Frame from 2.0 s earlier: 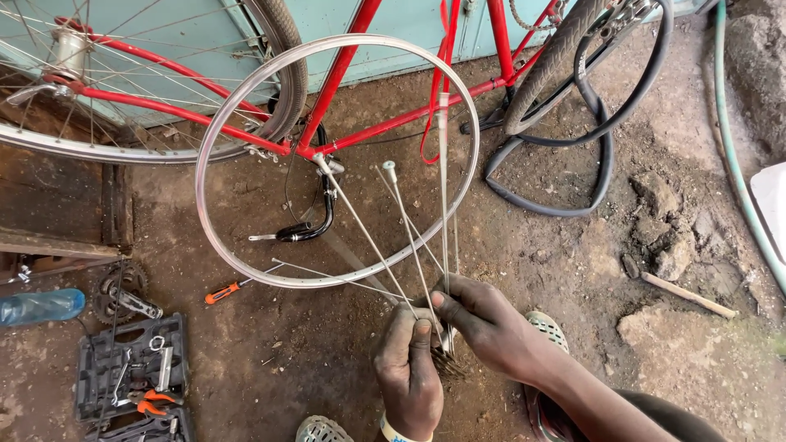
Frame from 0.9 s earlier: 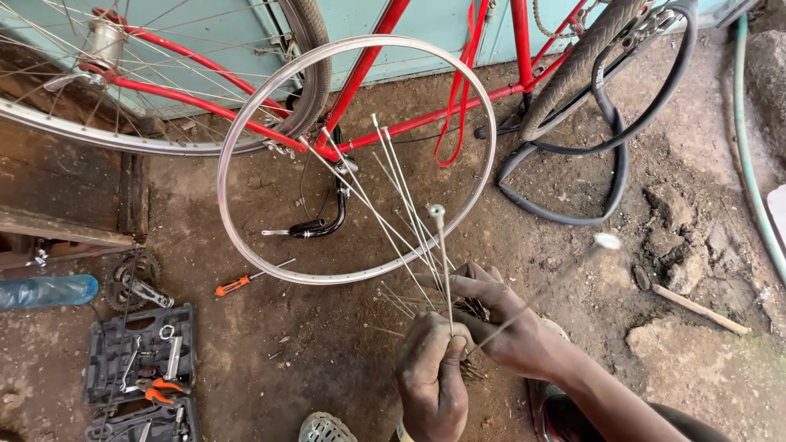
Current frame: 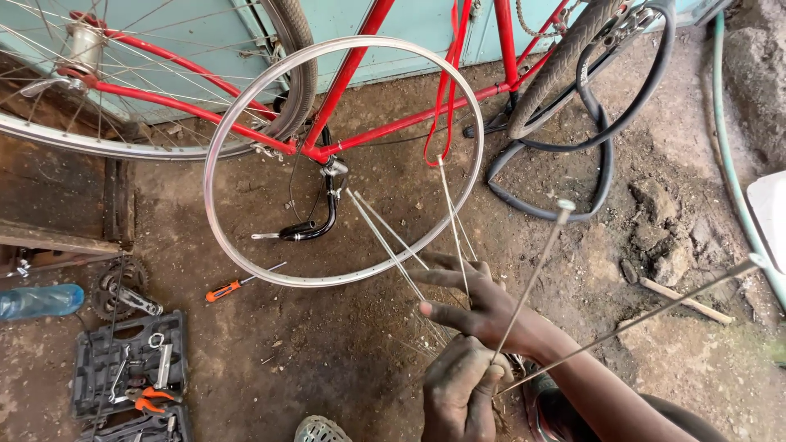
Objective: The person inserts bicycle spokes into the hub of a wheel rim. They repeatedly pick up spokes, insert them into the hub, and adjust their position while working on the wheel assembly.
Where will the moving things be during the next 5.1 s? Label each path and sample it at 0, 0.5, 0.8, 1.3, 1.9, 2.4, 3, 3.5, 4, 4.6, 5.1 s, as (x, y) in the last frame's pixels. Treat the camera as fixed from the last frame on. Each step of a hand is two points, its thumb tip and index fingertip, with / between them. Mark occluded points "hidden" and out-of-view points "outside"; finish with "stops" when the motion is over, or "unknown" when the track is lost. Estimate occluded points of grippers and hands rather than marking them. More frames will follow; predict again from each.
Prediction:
silver wheel hub with sprockets and loose spokes: (506, 372) (490, 368) (476, 360) (476, 357) (459, 347) (491, 375) (420, 317) (407, 309) (446, 351) (439, 341) (442, 343)
left hand: (495, 365)/(506, 381) (473, 347)/(485, 373) (457, 343)/(474, 357) (452, 332)/(465, 357) (432, 317)/(449, 335) (471, 338)/(480, 367) (382, 284)/(397, 299) (362, 278)/(383, 298) (423, 306)/(439, 334) (395, 307)/(415, 332) (399, 310)/(416, 335)
right hand: (424, 311)/(406, 278) (429, 283)/(426, 268) (435, 279)/(428, 270) (444, 288)/(435, 226) (452, 285)/(469, 222) (485, 245)/(477, 223) (558, 255)/(503, 326) (442, 305)/(437, 291) (430, 306)/(439, 265) (421, 305)/(454, 314) (420, 305)/(446, 303)

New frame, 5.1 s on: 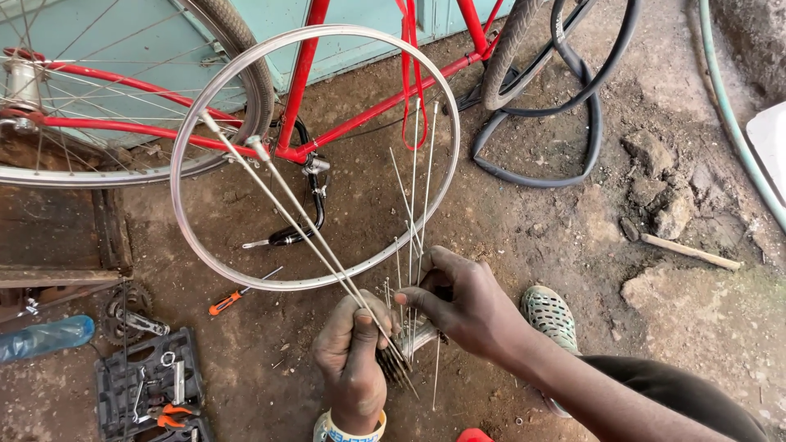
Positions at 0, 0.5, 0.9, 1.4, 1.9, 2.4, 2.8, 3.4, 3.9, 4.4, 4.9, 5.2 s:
silver wheel hub with sprockets and loose spokes: (418, 338) (420, 338) (402, 324) (416, 307) (412, 291) (410, 297) (411, 300) (408, 303) (413, 295) (425, 287) stops
left hand: (363, 313)/(388, 334) (368, 305)/(391, 331) (344, 289)/(368, 311) (355, 291)/(378, 300) (325, 299)/(340, 301) (336, 295)/(352, 309) (357, 297)/(373, 298) (361, 322)/(390, 322) (375, 322)/(405, 321) (348, 310)/(365, 304) (351, 302)/(356, 297) (339, 297)/(335, 296)
right hand: (396, 300)/(422, 295) (407, 279)/(414, 303) (406, 293)/(405, 313) (426, 290)/(423, 300) (437, 290)/(425, 288) (430, 293)/(421, 290) (438, 286)/(427, 292) (467, 296)/(453, 293) (496, 247)/(481, 264) (496, 263)/(478, 271) (510, 288)/(498, 285) (498, 299)/(484, 292)

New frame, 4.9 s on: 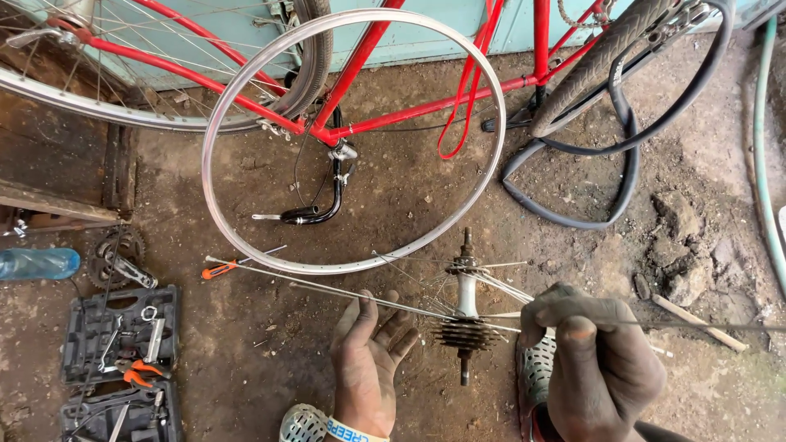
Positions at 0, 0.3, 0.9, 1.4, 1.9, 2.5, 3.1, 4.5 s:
silver wheel hub with sprockets and loose spokes: (467, 302) (465, 307) (438, 308) (383, 305) (394, 300) (423, 303) (437, 299) (409, 316)
left hand: (371, 301)/(376, 297) (364, 294)/(350, 290) (377, 306)/(393, 313) (326, 288)/(337, 302) (333, 290)/(347, 304) (360, 299)/(381, 309) (370, 305)/(394, 313) (351, 291)/(363, 309)
right hand: (575, 331)/(555, 323) (562, 340)/(537, 328) (522, 370)/(494, 359) (482, 406)/(459, 392) (451, 334)/(420, 327) (455, 312)/(432, 321) (476, 304)/(450, 316) (452, 368)/(420, 340)

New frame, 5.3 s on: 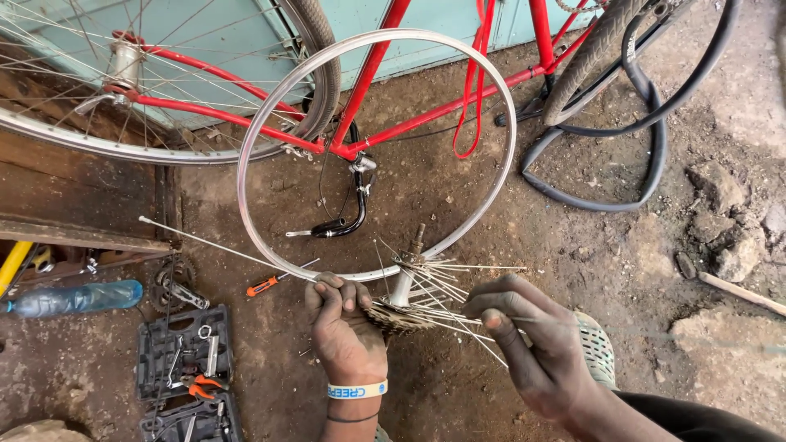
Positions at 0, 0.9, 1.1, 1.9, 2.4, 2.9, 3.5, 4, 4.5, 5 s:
silver wheel hub with sprockets and loose spokes: (400, 293) (406, 294) (410, 294) (418, 294) (409, 297) (390, 298) (396, 295) (394, 299) stops
left hand: (331, 279)/(340, 292) (333, 279)/(344, 289) (333, 280)/(345, 289) (346, 278)/(352, 289) (325, 278)/(337, 290) (315, 284)/(323, 293) (323, 280)/(329, 291) (320, 282)/(330, 294) (323, 280)/(329, 293) (312, 281)/(324, 296)
right hand: (491, 321)/(463, 314) (495, 309)/(468, 312) (497, 315)/(471, 316) (494, 321)/(474, 322) (484, 331)/(475, 324) (440, 338)/(437, 351) (460, 323)/(426, 322) (458, 328)/(416, 326) (455, 327)/(417, 331) (438, 333)/(417, 340)

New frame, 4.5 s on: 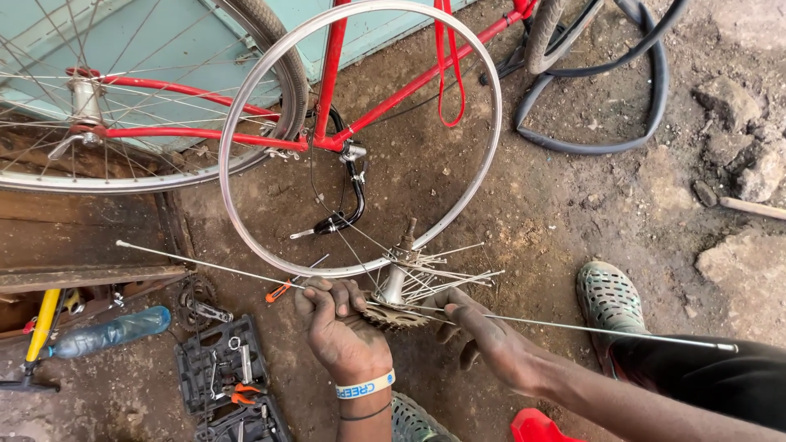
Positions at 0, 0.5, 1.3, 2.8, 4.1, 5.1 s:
silver wheel hub with sprockets and loose spokes: (393, 290) (392, 291) (392, 284) (418, 292) (418, 289) (427, 304)
left hand: (319, 283)/(327, 295) (309, 285)/(323, 298) (319, 278)/(332, 291) (348, 276)/(367, 290) (352, 276)/(372, 295) (397, 270)/(418, 288)
right hand: (456, 308)/(423, 315) (438, 317)/(423, 326) (476, 326)/(462, 275) (456, 328)/(457, 336) (466, 317)/(485, 319) (474, 293)/(466, 303)

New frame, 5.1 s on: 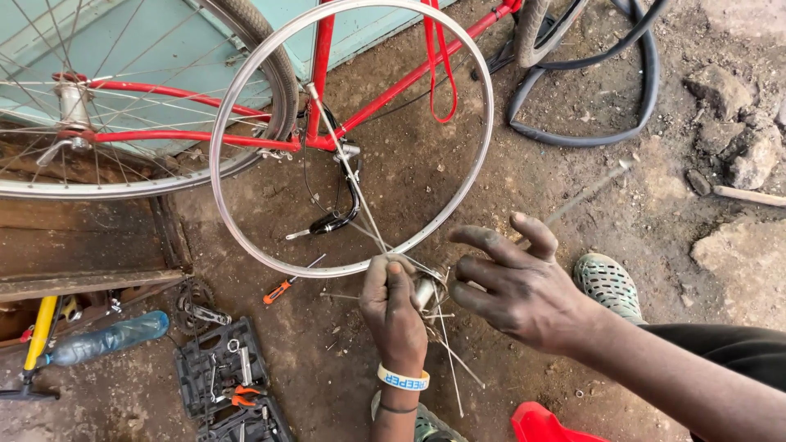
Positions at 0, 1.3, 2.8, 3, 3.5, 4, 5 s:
silver wheel hub with sprockets and loose spokes: (422, 295) (457, 307) (416, 287) (401, 284) (399, 285) (405, 286) (407, 287)
left hand: (392, 261)/(414, 279) (411, 269)/(422, 289) (338, 266)/(355, 281) (326, 274)/(336, 280) (322, 274)/(334, 280) (323, 270)/(338, 280) (328, 270)/(339, 284)
right hand: (469, 281)/(462, 292) (441, 279)/(414, 269) (445, 303)/(438, 308) (445, 317)/(420, 296) (425, 329)/(423, 308) (440, 340)/(429, 322) (459, 336)/(451, 329)

